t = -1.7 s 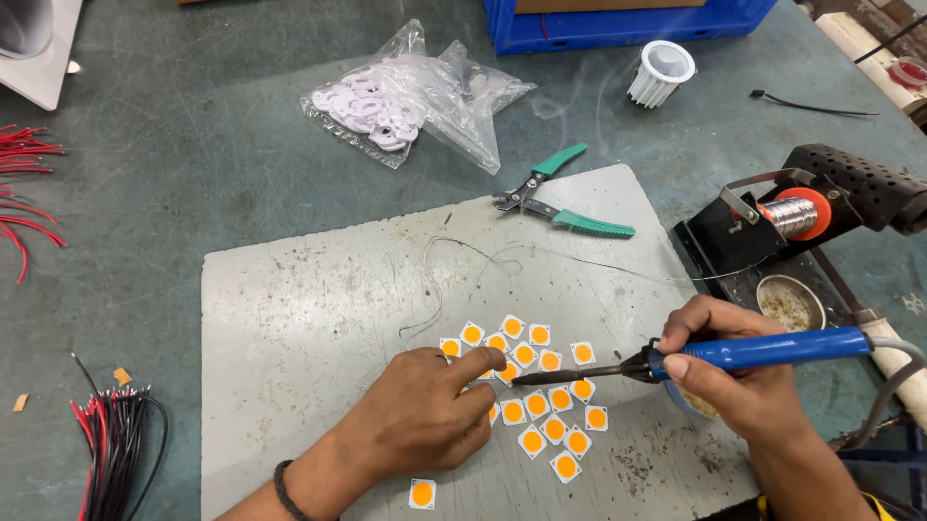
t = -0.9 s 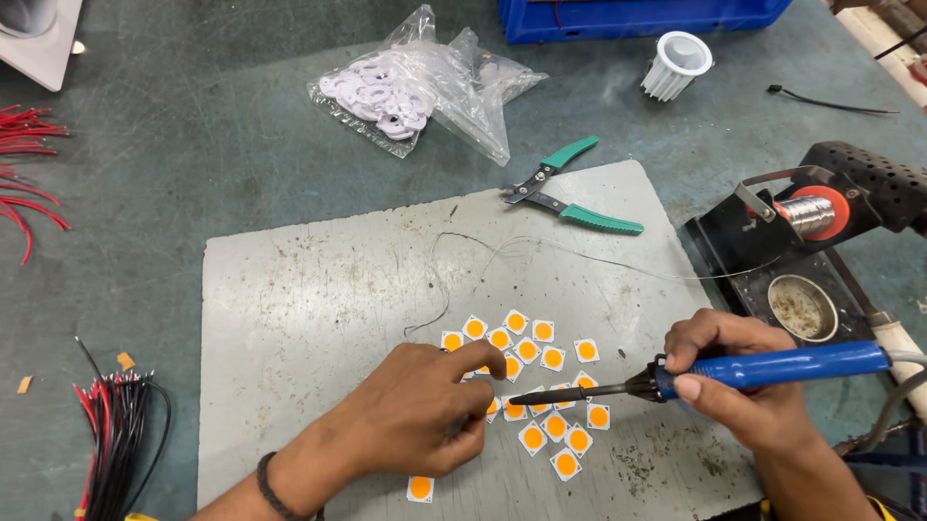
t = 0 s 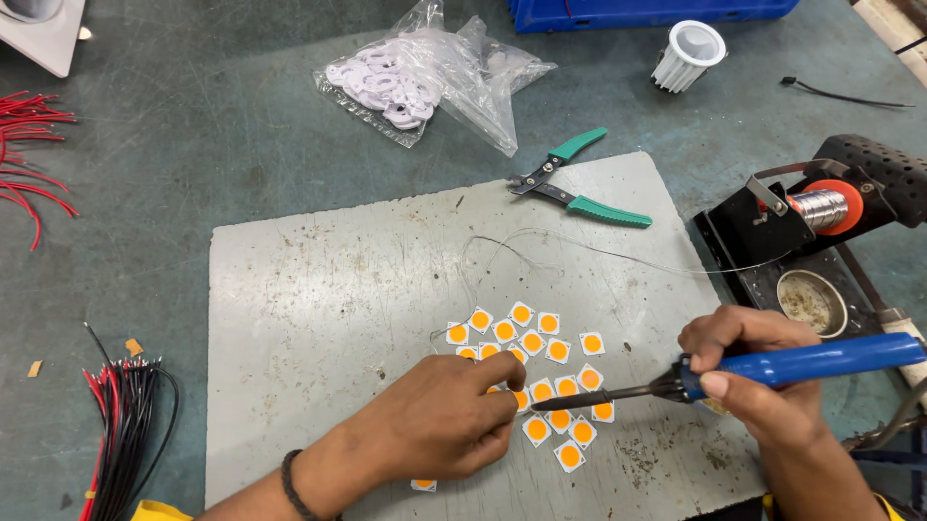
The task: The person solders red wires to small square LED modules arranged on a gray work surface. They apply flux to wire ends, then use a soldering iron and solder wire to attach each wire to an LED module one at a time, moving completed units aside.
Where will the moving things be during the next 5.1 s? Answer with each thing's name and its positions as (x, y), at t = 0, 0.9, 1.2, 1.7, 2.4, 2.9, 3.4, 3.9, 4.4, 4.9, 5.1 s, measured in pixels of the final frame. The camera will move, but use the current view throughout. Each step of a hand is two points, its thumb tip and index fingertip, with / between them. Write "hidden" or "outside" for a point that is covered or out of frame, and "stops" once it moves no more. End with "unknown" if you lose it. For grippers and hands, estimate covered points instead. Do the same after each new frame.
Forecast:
blue soldering iron: (729, 375) (744, 352) (742, 353) (736, 368) (728, 376) (736, 372) (769, 421) outside outside (851, 427) (845, 422)
thin silver solder wire: (524, 234) (527, 231) (528, 232) (527, 232) (525, 232) (528, 231) (521, 239) (511, 255) (512, 257) (570, 225) (569, 224)
left hand: (503, 432)/(487, 425) (520, 408)/(504, 401) (523, 406)/(506, 402) (518, 429)/(502, 419) (518, 439)/(504, 431) (526, 435)/(510, 428) (511, 465)/(496, 459) (503, 471)/(487, 468) (505, 464)/(495, 451) (611, 378)/(607, 376) (609, 380)/(604, 376)
right hand: (714, 385)/(712, 369) (730, 356)/(722, 347) (723, 362)/(718, 353) (723, 377)/(716, 368) (711, 391)/(709, 374) (719, 390)/(715, 379) (781, 420)/(786, 402) (747, 515)/(754, 498) outside/(808, 502) (831, 412)/(833, 402) (820, 406)/(822, 395)

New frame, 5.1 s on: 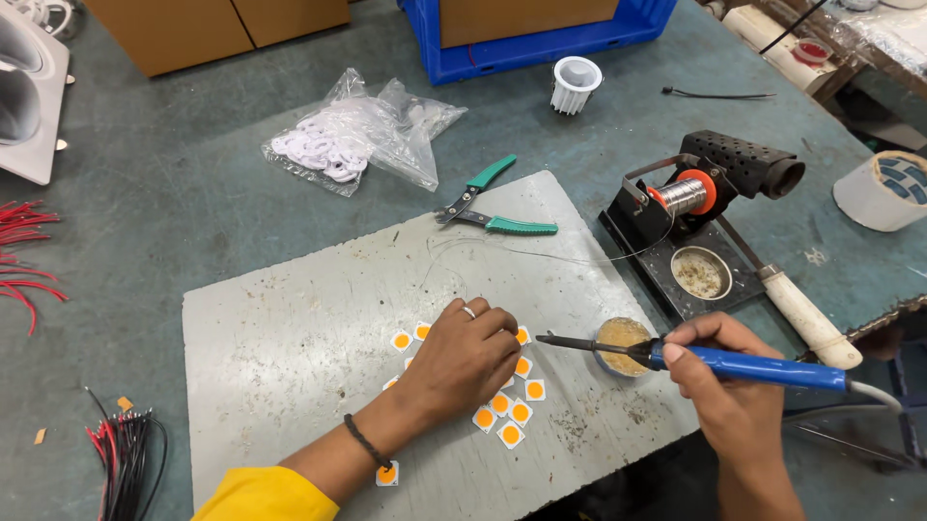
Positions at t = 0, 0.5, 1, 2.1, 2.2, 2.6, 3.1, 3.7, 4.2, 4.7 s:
blue soldering iron: (691, 359) (675, 351) (664, 357) (648, 368) (642, 366) (669, 378) (638, 388) (661, 405) (671, 403) (696, 376)
left hand: (515, 359)/(510, 356) (516, 358)/(511, 356) (503, 372)/(496, 373) (486, 386)/(479, 384) (485, 386)/(477, 385) (476, 403)/(468, 399) (480, 406)/(470, 403) (492, 424)/(482, 416) (503, 419)/(495, 411) (497, 385)/(489, 380)
right hand: (672, 350)/(675, 341) (651, 341)/(656, 337) (639, 350)/(646, 345) (621, 362)/(627, 358) (616, 364)/(621, 359) (640, 371)/(644, 362) (609, 385)/(615, 378) (631, 402)/(635, 393) (641, 398)/(646, 391) (670, 369)/(675, 365)

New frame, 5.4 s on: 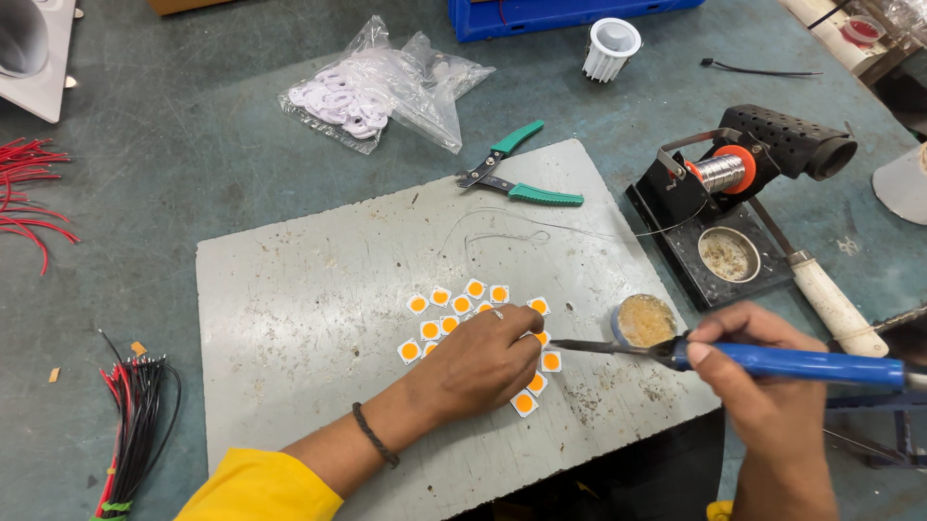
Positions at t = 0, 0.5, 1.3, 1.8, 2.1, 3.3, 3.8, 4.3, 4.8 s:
blue soldering iron: (727, 356) (724, 364) (710, 377) (733, 393) (718, 405) (767, 408) (705, 418) (702, 404) (688, 408)
left hand: (531, 360)/(519, 355) (540, 368)/(533, 363) (530, 379)/(525, 374) (523, 403)/(520, 390) (523, 414)/(519, 399) (499, 397)/(485, 388) (476, 406)/(464, 398) (465, 410)/(458, 399) (479, 424)/(464, 424)
right hand: (698, 351)/(701, 342) (696, 358)/(701, 348) (681, 371)/(684, 362) (702, 389)/(707, 377) (685, 401)/(691, 391) (759, 403)/(760, 394) (662, 417)/(666, 405) (652, 409)/(657, 393) (645, 413)/(648, 398)

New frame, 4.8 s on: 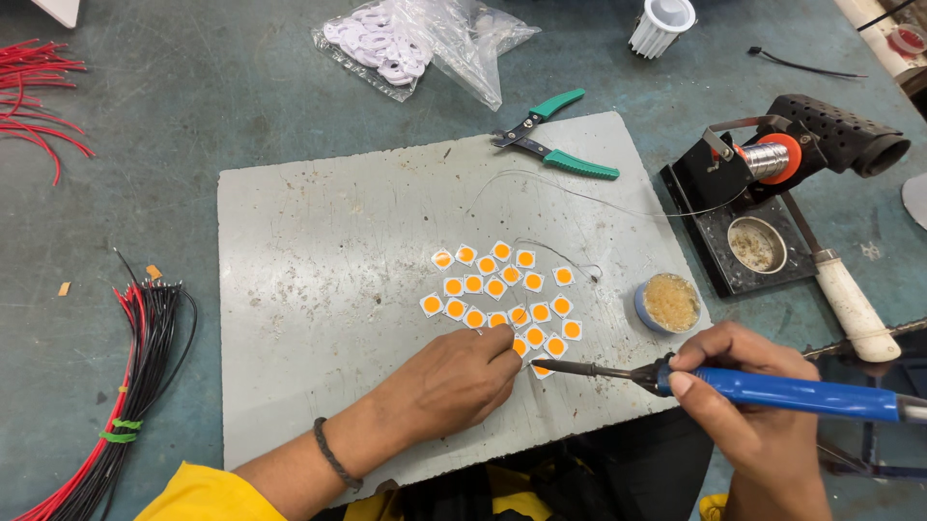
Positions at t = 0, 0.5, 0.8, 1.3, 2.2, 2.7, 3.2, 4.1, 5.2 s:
blue soldering iron: (713, 384) (714, 380) (755, 383) outside outside (903, 182) stops
thin silver solder wire: (514, 171) (515, 172) (515, 172) (534, 178) (572, 190) stops
black and red wire bundle with green band: (142, 388) (142, 388) (142, 388) (142, 388) (142, 388) (142, 388) (142, 388) outside outside
left hand: (505, 378)/(491, 376) (512, 371)/(498, 371) (494, 344)/(484, 347) (600, 263)/(604, 267) outside outside outside outside outside
right hand: (679, 380)/(683, 366) (680, 374)/(685, 362) (734, 375)/(737, 361) outside outside (860, 442)/(849, 456) (624, 400)/(628, 403) (490, 485)/(482, 465) outside

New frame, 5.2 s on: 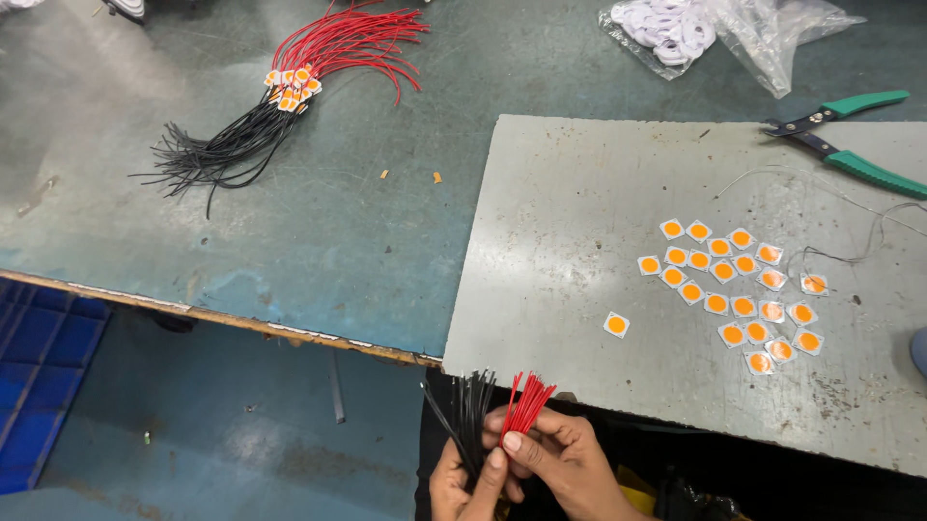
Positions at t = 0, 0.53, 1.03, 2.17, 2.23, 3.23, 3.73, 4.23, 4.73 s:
black and red wire bundle with green band: (485, 449) (488, 449) (516, 397) (581, 430) (581, 430) (578, 424) (578, 437) (665, 458) (432, 392)
small bunch of red wires: (524, 415) (527, 417) (581, 415) (651, 422) (651, 421) (647, 424) (664, 429) (765, 456) outside
right hand: (513, 439)/(494, 424) (520, 434)/(496, 429) (573, 430)/(557, 412) (634, 434)/(619, 431) (633, 434)/(618, 428) (632, 433)/(615, 417) (657, 441)/(631, 437) (764, 465)/(733, 454) outside

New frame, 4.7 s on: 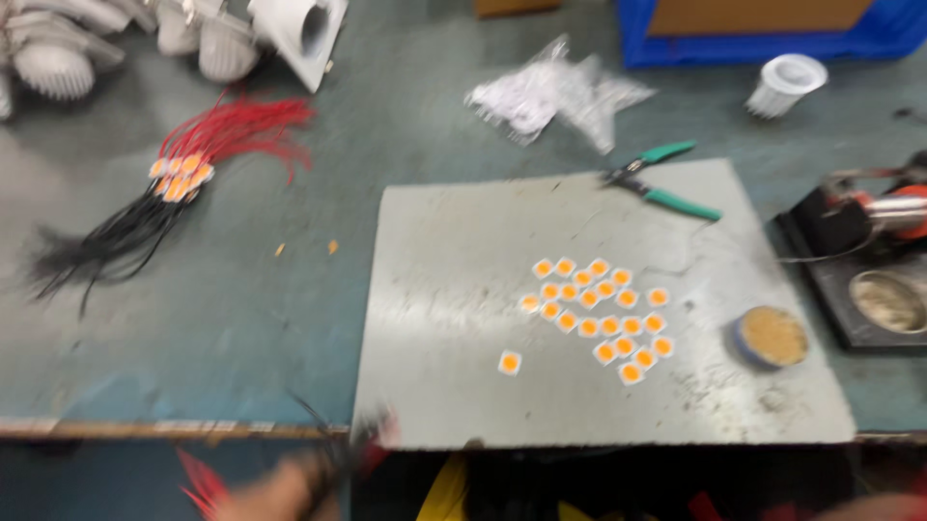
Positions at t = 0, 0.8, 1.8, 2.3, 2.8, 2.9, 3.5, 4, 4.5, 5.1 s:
black and red wire bundle with green band: (336, 463) (339, 342) stops
small bunch of red wires: (704, 508) (737, 471) (806, 484) (701, 484) (708, 508) (695, 483) (674, 459) (665, 461) (702, 511) outside
left hand: (359, 435)/(356, 411) (711, 485)/(724, 486) (724, 503)/(732, 512) outside/(680, 467) (703, 520)/(711, 497) (691, 496)/(702, 477) (668, 470)/(679, 465) (667, 468)/(674, 470) (709, 519)/(720, 514) outside
right hand: (796, 496)/(769, 483) (749, 466)/(717, 466) (904, 484)/(878, 456) (695, 490)/(686, 468) (714, 513)/(748, 454) (697, 494)/(718, 436) (676, 460)/(674, 416) (668, 467)/(663, 419) (720, 496)/(715, 463) (748, 507)/(728, 478)

